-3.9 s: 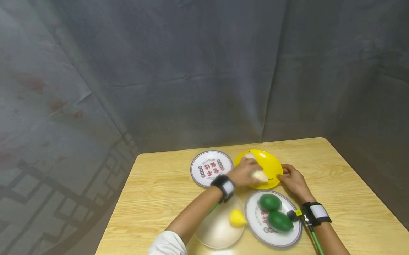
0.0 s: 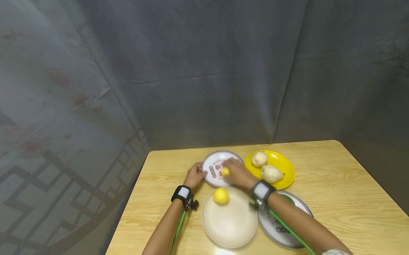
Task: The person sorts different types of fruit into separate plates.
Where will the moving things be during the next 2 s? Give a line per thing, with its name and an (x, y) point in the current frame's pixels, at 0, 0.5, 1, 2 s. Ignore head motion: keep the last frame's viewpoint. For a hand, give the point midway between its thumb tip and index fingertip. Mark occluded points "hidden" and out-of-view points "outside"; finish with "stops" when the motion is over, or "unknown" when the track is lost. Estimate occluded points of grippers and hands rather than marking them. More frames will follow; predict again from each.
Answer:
yellow pear: (221, 196) (221, 196) (220, 205) (219, 179)
right hand: (225, 171) (219, 193) (221, 209) (220, 181)

